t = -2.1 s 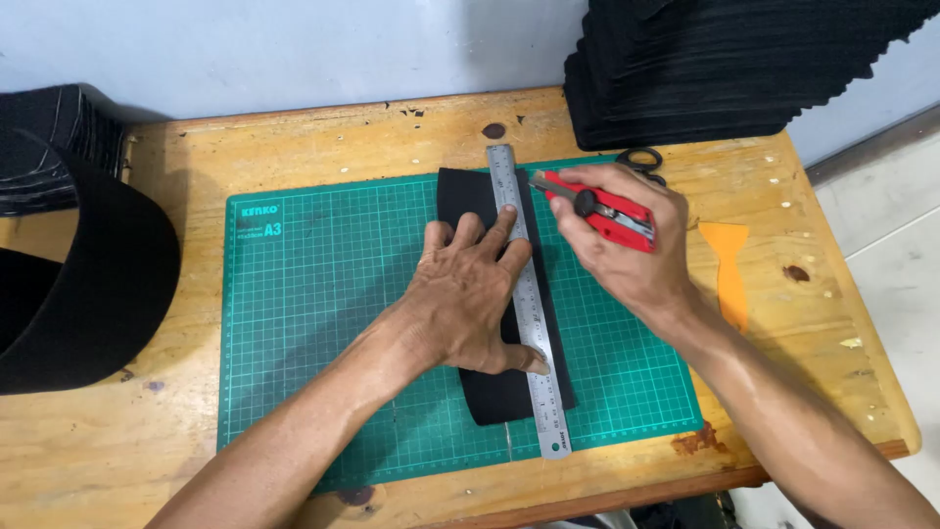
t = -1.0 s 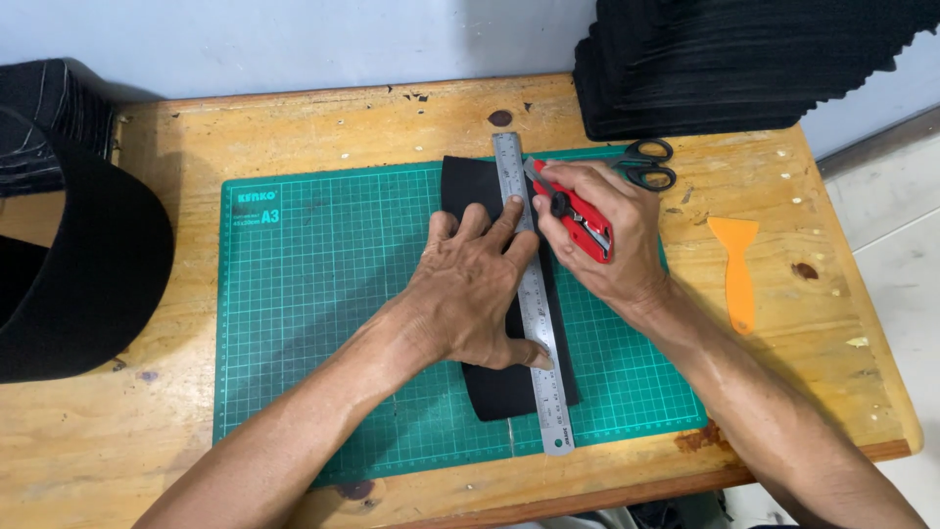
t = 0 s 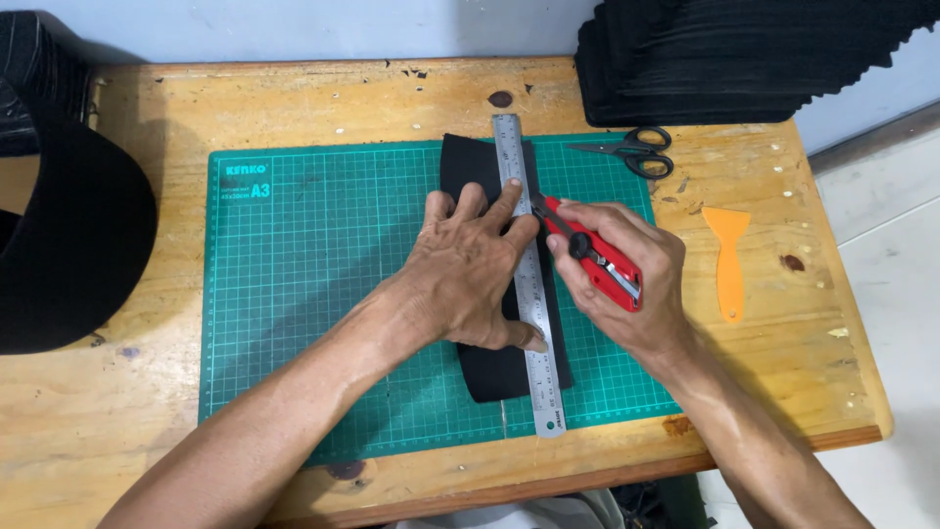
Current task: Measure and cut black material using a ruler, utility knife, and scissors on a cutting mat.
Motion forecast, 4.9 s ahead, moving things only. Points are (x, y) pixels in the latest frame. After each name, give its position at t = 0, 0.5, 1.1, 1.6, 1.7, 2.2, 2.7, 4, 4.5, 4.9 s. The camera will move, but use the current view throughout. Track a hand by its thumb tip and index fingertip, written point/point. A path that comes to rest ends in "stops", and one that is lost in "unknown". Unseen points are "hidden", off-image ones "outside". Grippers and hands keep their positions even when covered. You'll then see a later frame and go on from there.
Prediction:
red utility knife: (590, 254) (602, 324) (621, 441) (614, 498) (615, 500) (646, 241) (581, 184) (561, 194) (560, 217) (571, 244)
right hand: (553, 236)/(557, 213) (561, 294)/(564, 269) (568, 372)/(573, 346) (583, 444)/(578, 413) (583, 454)/(575, 426) (588, 217)/(604, 180) (541, 172)/(555, 147) (533, 184)/(540, 156) (538, 208)/(542, 177) (542, 233)/(548, 201)

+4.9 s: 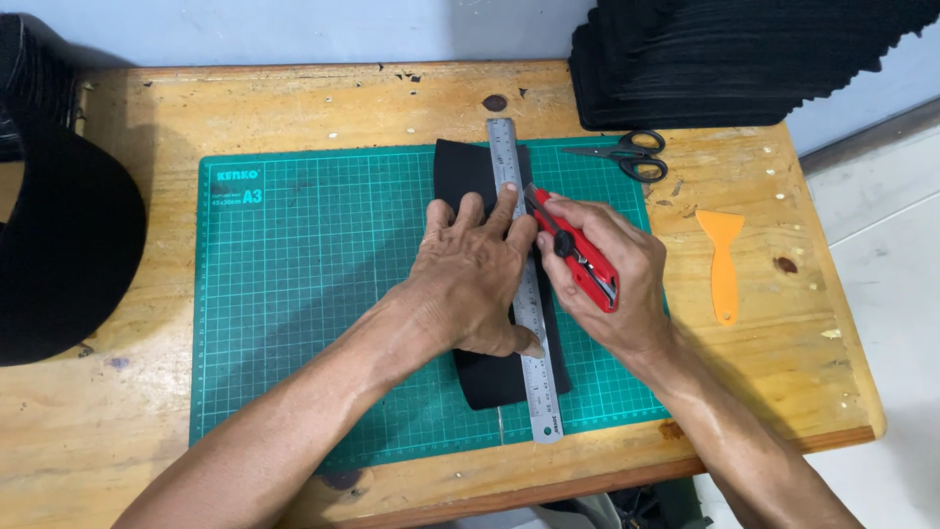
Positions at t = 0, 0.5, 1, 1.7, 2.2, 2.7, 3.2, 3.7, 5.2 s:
red utility knife: (574, 251) (593, 325) (609, 409) (631, 498) (632, 299) (633, 285) stops
steel ruler: (526, 279) (525, 280) (523, 279) (521, 281) (524, 278) (523, 275) (564, 225) (576, 226) (576, 226)
black rectangular piece of material: (496, 276) (496, 276) (496, 276) (496, 276) (496, 276) (486, 273) (480, 263) (412, 246) (463, 233)
left hand: (530, 350)/(518, 245) (531, 351)/(519, 242) (534, 362)/(523, 237) (531, 363)/(522, 238) (548, 335)/(508, 252) (481, 242)/(449, 179) (449, 231)/(440, 192) (381, 196)/(382, 182) (455, 293)/(462, 229)
right hand: (539, 236)/(545, 205) (555, 306)/(559, 272) (564, 380)/(576, 350) (586, 468)/(582, 434) (628, 309)/(608, 261) (498, 340)/(496, 297) (549, 261)/(541, 240) (485, 270)/(476, 236) (525, 251)/(513, 240)

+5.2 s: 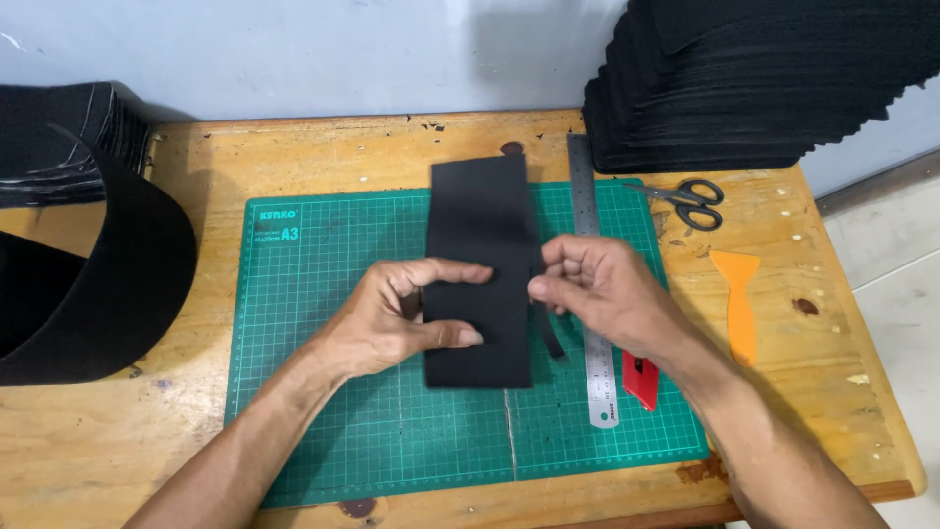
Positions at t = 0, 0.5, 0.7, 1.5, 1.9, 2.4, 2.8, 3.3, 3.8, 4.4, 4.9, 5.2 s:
black rectangular piece of material: (480, 273) (466, 285) (477, 309) (450, 361) (456, 365) (439, 372) (436, 380) (428, 386) (450, 347) (429, 260) (427, 234) (404, 216)
black-handled scissors: (681, 198) (681, 198) (681, 198) (681, 198) (681, 198) (681, 198) (681, 198) (681, 198) (679, 197) (676, 205) (668, 199) (577, 268)
left hand: (473, 329)/(480, 269) (464, 327)/(479, 268) (478, 351)/(492, 272) (471, 328)/(479, 279) (473, 321)/(479, 279) (470, 337)/(479, 295) (480, 325)/(483, 298) (475, 310)/(481, 295) (463, 292)/(459, 255) (412, 238)/(408, 215) (433, 270)/(410, 196) (417, 249)/(391, 190)
right hand: (540, 289)/(529, 279) (564, 285)/(537, 273) (534, 300)/(525, 299) (538, 313)/(517, 314) (516, 314)/(520, 327) (518, 320)/(524, 328) (508, 316)/(518, 332) (520, 320)/(496, 328) (719, 224)/(684, 202) (689, 229)/(705, 218) (652, 235)/(703, 224) (559, 309)/(564, 293)

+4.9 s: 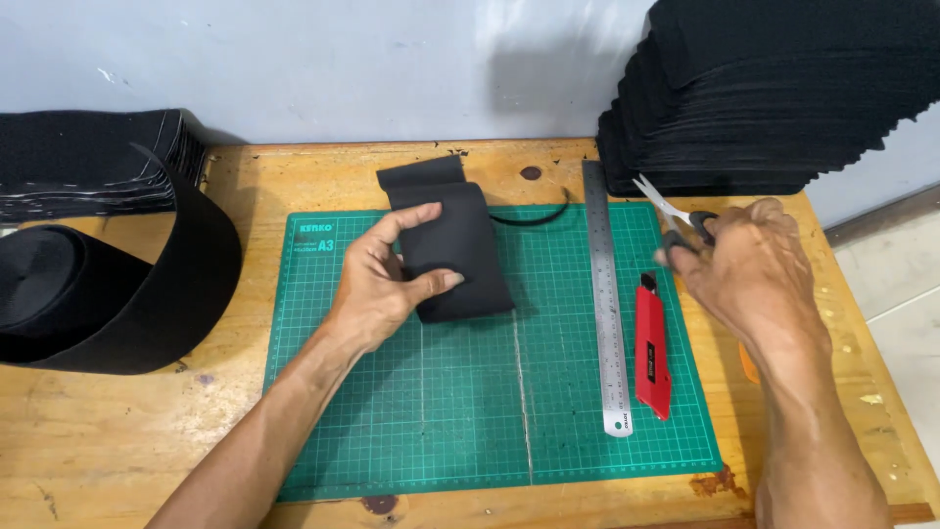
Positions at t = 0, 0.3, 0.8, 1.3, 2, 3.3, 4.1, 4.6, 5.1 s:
black rectangular piece of material: (452, 247) (433, 230) (420, 222) (429, 231) (433, 247) (440, 248) (450, 257) (453, 260) (456, 265)
black-handled scissors: (677, 217) (593, 273) (526, 316) (525, 315) (526, 314) (529, 312) (530, 308) stops
left hand: (459, 279)/(440, 211) (445, 258)/(423, 206) (429, 256)/(410, 191) (440, 267)/(429, 200) (457, 274)/(439, 227) (461, 277)/(443, 228) (472, 288)/(454, 232) (478, 296)/(462, 240) (483, 300)/(467, 241)
right hand: (663, 253)/(712, 243) (576, 315)/(580, 302) (519, 342)/(535, 357) (527, 335)/(532, 352) (528, 334)/(533, 353) (535, 331)/(535, 358) (509, 331)/(533, 355) (511, 328)/(538, 354) (517, 323)/(536, 351)

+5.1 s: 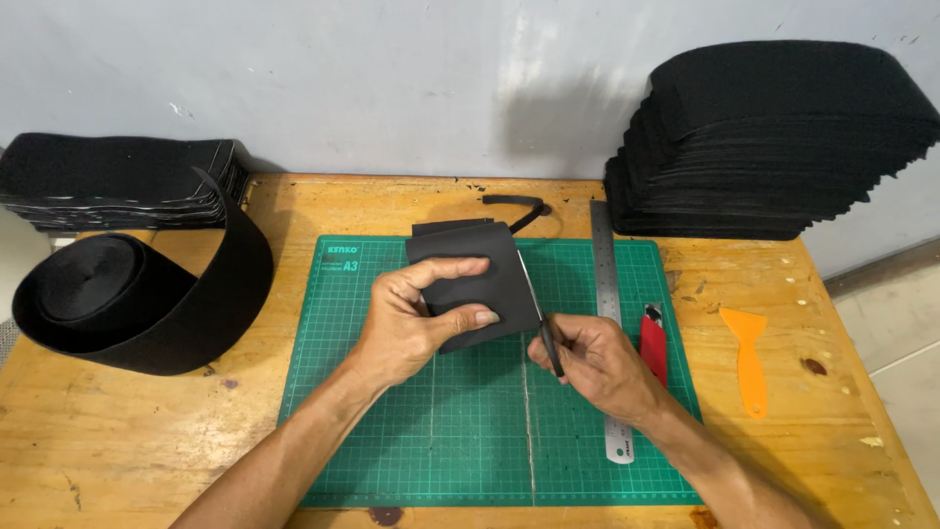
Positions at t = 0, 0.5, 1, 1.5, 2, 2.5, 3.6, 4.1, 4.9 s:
black rectangular piece of material: (473, 287) (445, 260) (464, 274) (473, 288) (453, 265) (459, 272) (467, 277) (474, 282) (492, 296)
black-handled scissors: (542, 320) (538, 334) (559, 314) (560, 307) (538, 334) (541, 335) (544, 330) (546, 326) (563, 308)
left hand: (497, 320)/(485, 265) (464, 288)/(446, 235) (487, 305)/(469, 247) (472, 289)/(457, 249) (456, 274)/(438, 236) (468, 288)/(450, 242) (479, 302)/(465, 250) (489, 310)/(473, 254) (481, 296)/(473, 254)
right hand: (527, 343)/(543, 371) (527, 356)/(542, 378) (545, 332)/(547, 353) (536, 340)/(555, 320) (540, 356)/(543, 375) (536, 361)/(543, 375) (530, 355)/(540, 370) (537, 348)/(542, 369) (540, 335)/(559, 333)

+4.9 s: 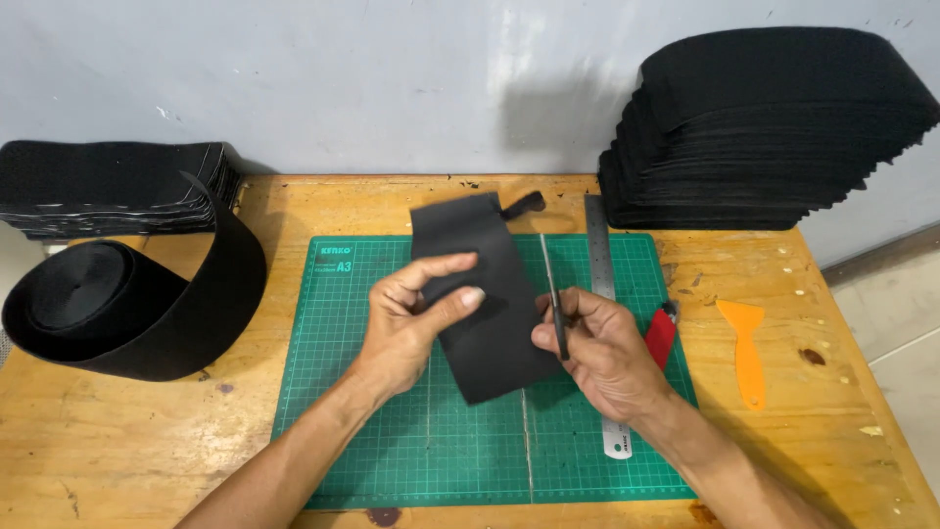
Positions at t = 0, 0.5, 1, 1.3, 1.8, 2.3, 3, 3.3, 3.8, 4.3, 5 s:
black rectangular piece of material: (483, 294) (423, 254) (442, 286) (439, 266) (459, 290) (461, 290) (460, 291) (470, 302) (479, 315) (467, 308) (475, 329)
black-handled scissors: (555, 304) (542, 315) (567, 291) (531, 332) (531, 324) (531, 325) (533, 327) (534, 321) stops
left hand: (472, 294)/(464, 251) (430, 260)/(415, 221) (446, 274)/(430, 233) (453, 282)/(433, 232) (465, 297)/(440, 229) (469, 302)/(445, 228) (474, 308)/(451, 227) (482, 314)/(463, 235) (490, 326)/(476, 248) (475, 301)/(464, 242) (488, 324)/(472, 244)
right hand: (533, 332)/(551, 329) (533, 337)/(526, 352) (560, 314)/(559, 332) (535, 343)/(545, 376) (531, 345)/(540, 373) (525, 345)/(540, 370) (532, 342)/(543, 373) (532, 338)/(548, 370) (536, 337)/(551, 370) (538, 341)/(542, 372) (527, 336)/(539, 362)

